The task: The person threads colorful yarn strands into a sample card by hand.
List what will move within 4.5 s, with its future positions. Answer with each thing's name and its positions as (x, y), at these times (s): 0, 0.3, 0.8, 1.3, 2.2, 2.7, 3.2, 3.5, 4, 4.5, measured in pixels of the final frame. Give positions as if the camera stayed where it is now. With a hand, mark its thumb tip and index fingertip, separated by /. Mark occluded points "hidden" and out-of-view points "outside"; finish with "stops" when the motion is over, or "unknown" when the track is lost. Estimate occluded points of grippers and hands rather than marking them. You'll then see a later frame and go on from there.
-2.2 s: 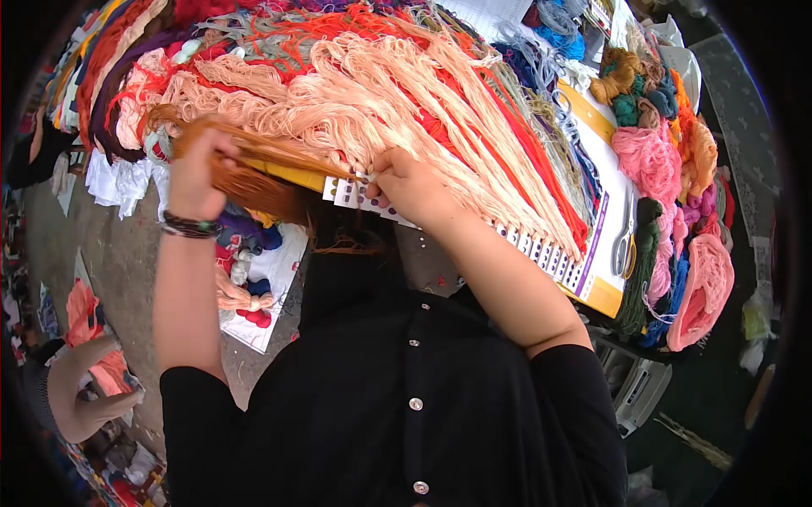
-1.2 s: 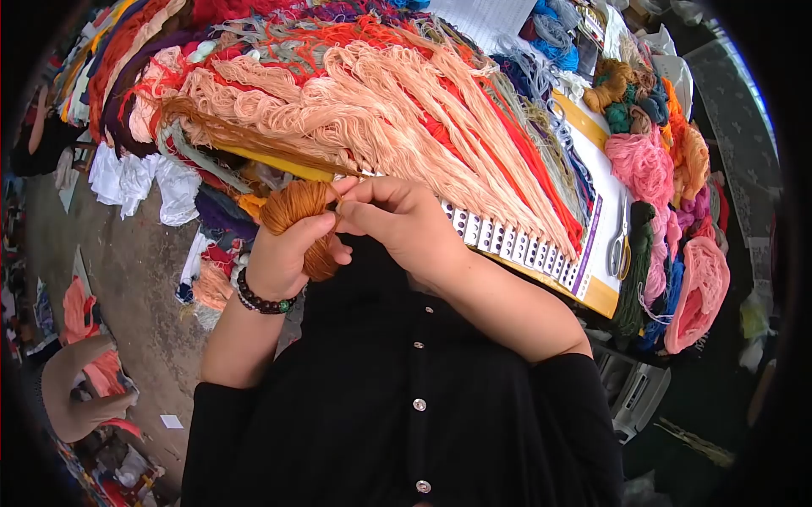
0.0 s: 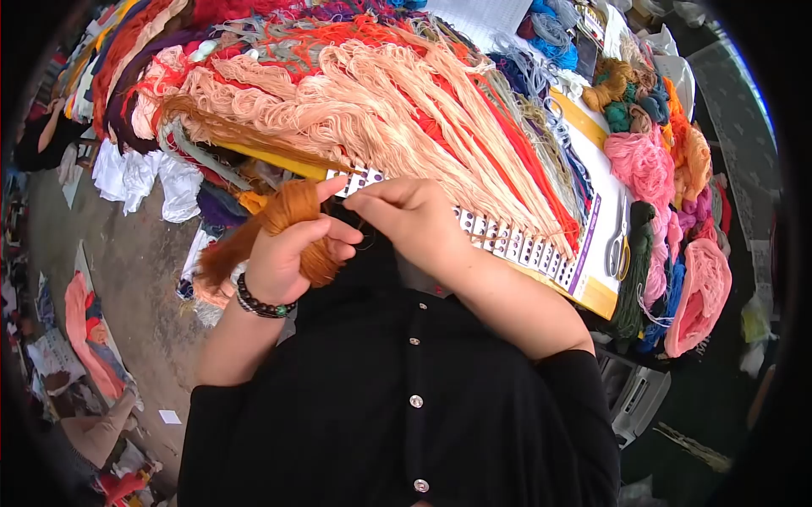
rust-brown yarn bundle: (294, 213) (319, 213) (287, 246) (270, 274) (340, 156) (346, 157) (252, 171) (189, 172) (63, 265) (95, 305)
left hand: (319, 223)/(340, 187) (355, 226)/(365, 186) (265, 222)/(280, 198) (248, 238)/(264, 221) (375, 171)/(374, 163) (380, 176)/(384, 161) (216, 114)/(227, 103) (124, 121)/(144, 105) unknown
right hand: (361, 204)/(353, 205) (356, 214)/(345, 221) (573, 167)/(555, 167) (682, 200)/(684, 194) (388, 172)/(391, 190) (406, 168)/(400, 169) (391, 170)/(392, 176) (392, 180)/(391, 180) (386, 192)/(386, 182) (333, 192)/(325, 177)

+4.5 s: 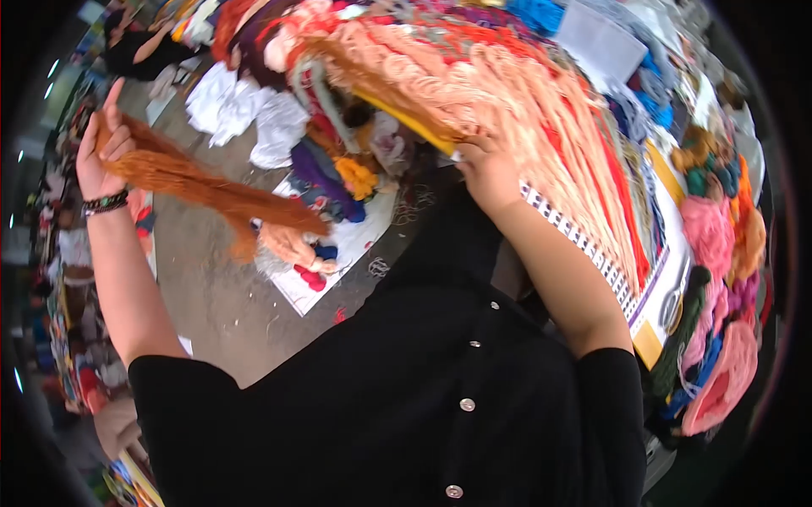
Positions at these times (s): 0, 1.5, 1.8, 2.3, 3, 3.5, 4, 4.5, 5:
rust-brown yarn bundle: (184, 180) (468, 179) (466, 181) (466, 180) (471, 154) (486, 145) (498, 138) (438, 134) (405, 137)
left hand: (96, 118)/(122, 83) (494, 192)/(510, 174) (494, 198)/(509, 176) (489, 171)/(502, 175) (501, 154)/(508, 159) (515, 170)/(514, 163) (525, 153)/(527, 148) (448, 101)/(456, 101) (401, 92)/(417, 92)
right hand: (464, 164)/(461, 148) (520, 189)/(510, 195) (513, 195)/(500, 194) (564, 190)/(554, 185) (537, 186)/(535, 190) (528, 175)/(522, 188) (532, 178)/(530, 178) (529, 181)/(526, 179) (499, 228)/(490, 220)

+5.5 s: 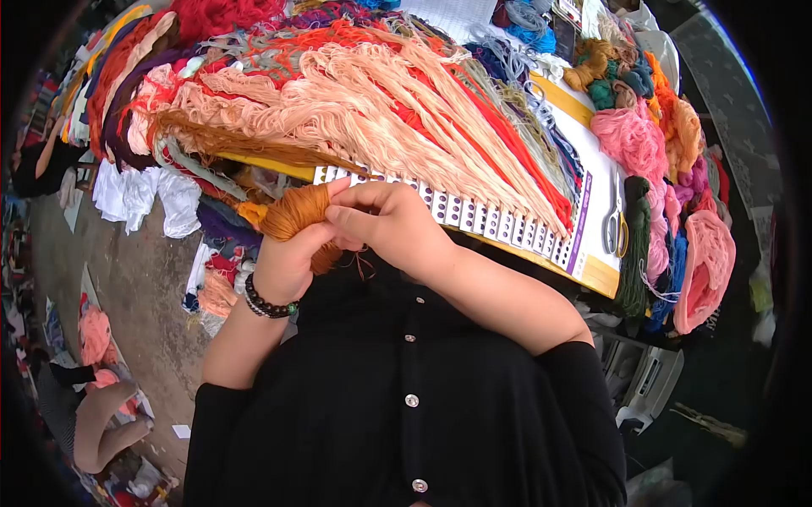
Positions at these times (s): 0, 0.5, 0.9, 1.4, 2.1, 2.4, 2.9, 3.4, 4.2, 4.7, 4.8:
rust-brown yarn bundle: (298, 213) (300, 215) (286, 237) (285, 239) (355, 165) (347, 163) (353, 170) (234, 168) (315, 217) stops
left hand: (334, 219)/(340, 179) (331, 219)/(348, 188) (283, 225)/(293, 203) (293, 218)/(310, 201) (395, 177)/(395, 170) (386, 173)/(383, 166) (387, 183)/(391, 159) (184, 120)/(198, 113) (347, 230)/(362, 194) (348, 210)/(363, 201) (345, 206)/(362, 199)
right hand: (336, 216)/(332, 218) (346, 212)/(336, 217) (476, 169)/(457, 165) (518, 179)/(513, 172) (409, 177)/(407, 190) (411, 175)/(408, 184) (415, 176)/(412, 174) (408, 181)/(408, 180) (359, 221)/(351, 224) (370, 221)/(362, 219) (372, 218)/(366, 217)

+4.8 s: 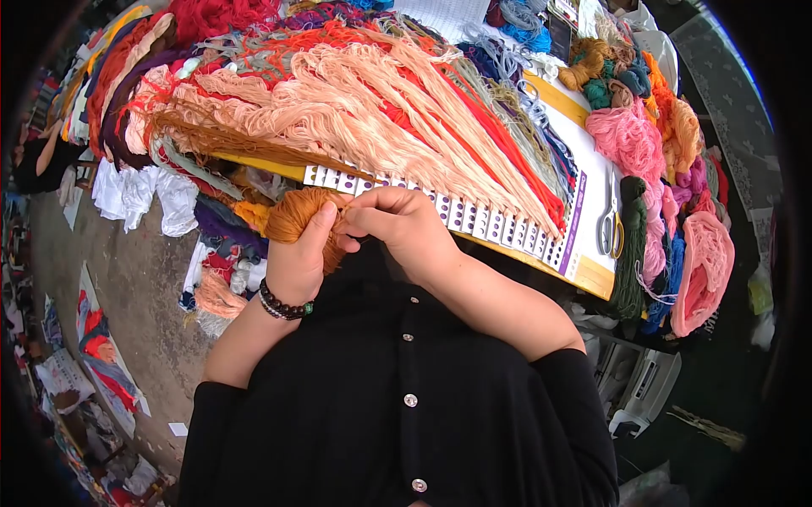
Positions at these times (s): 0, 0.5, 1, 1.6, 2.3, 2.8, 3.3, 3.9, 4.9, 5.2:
rust-brown yarn bundle: (302, 214) (281, 235) (268, 241) (356, 169) (361, 167) (251, 172) (317, 204) (325, 210) (217, 240) (326, 234)
left hand: (327, 205)/(345, 198) (251, 203)/(266, 202) (260, 213)/(286, 190) (399, 177)/(396, 171) (406, 179)/(408, 165) (203, 115)/(218, 94) (355, 216)/(364, 176) (367, 225)/(378, 185) (159, 234)/(162, 207) (341, 197)/(364, 182)
right hand: (353, 216)/(348, 215) (477, 182)/(471, 188) (556, 179)/(551, 175) (418, 182)/(413, 196) (429, 173)/(426, 173) (416, 187)/(413, 185) (356, 208)/(348, 214) (366, 212)/(356, 214) (681, 203)/(677, 197) (478, 195)/(473, 191)

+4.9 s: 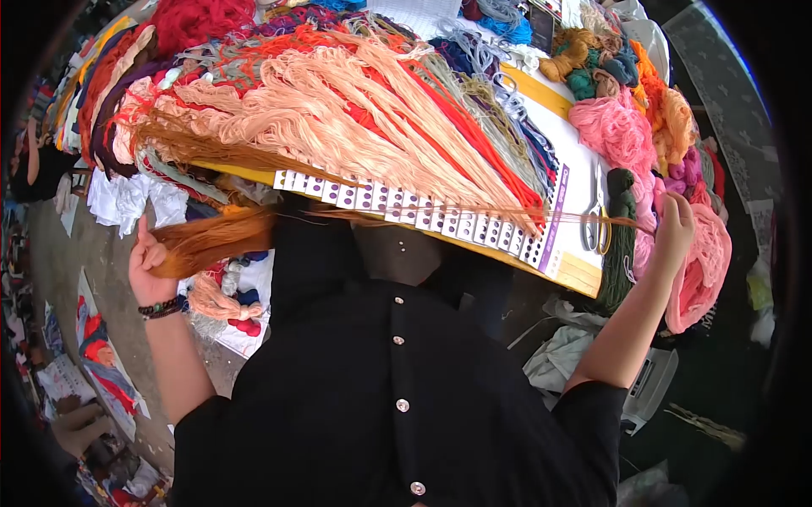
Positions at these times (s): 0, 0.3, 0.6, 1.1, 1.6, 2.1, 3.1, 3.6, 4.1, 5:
rust-brown yarn bundle: (197, 245) (286, 237) (329, 185) (334, 176) (343, 182) (213, 194) (269, 236) (287, 233) (346, 182) (346, 177)
left hand: (143, 241)/(145, 215) (298, 201)/(322, 185) (367, 179)/(373, 179) (379, 186)/(374, 180) (390, 198)/(398, 172) (164, 144)/(173, 130) (266, 224)/(278, 199) (294, 210)/(316, 192) (392, 186)/(393, 184) (389, 194)/(391, 174)
right hand: (669, 194)/(665, 188) (437, 192)/(435, 189) (392, 190)/(395, 202) (391, 181)/(397, 194) (407, 177)/(405, 177) (395, 190)/(394, 187) (455, 172)/(432, 169) (478, 186)/(480, 186) (413, 194)/(408, 206) (418, 190)/(415, 188)

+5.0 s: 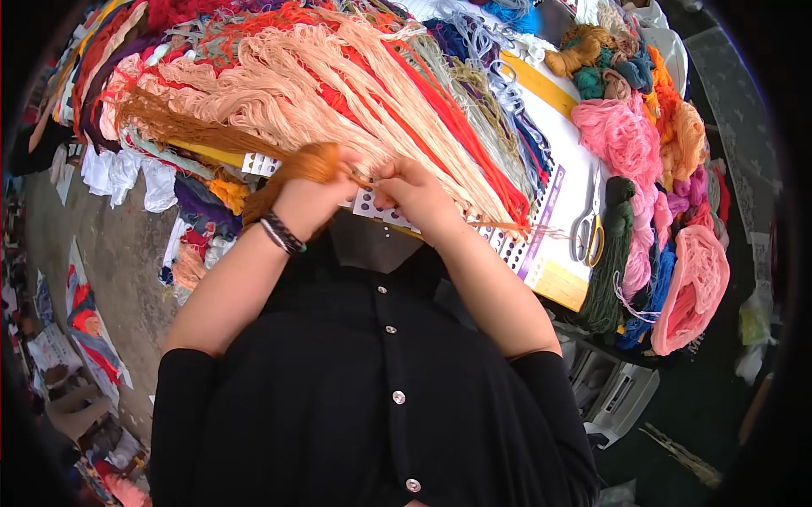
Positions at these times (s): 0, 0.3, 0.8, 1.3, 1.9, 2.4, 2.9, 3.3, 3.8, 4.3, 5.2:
rust-brown yarn bundle: (308, 165) (204, 162) (260, 207) (261, 211) (203, 220) (307, 201) (328, 170) (328, 165) (298, 177) (258, 211) (282, 214)
left hand: (352, 185)/(357, 164) (180, 108)/(193, 85) (304, 217)/(318, 177) (293, 221)/(315, 185) (153, 197)/(157, 170) (343, 187)/(363, 179) (382, 185)/(380, 179) (376, 176)/(374, 166) (326, 154)/(332, 143) (270, 187)/(287, 165) (316, 221)/(337, 188)
right hand: (386, 182)/(384, 180) (379, 190)/(379, 183) (300, 210)/(295, 218) (308, 214)/(301, 218) (624, 190)/(613, 180) (399, 199)/(399, 197) (399, 187)/(398, 205) (402, 186)/(399, 187) (394, 192)/(393, 190) (368, 198)/(368, 193) (337, 211)/(326, 216)

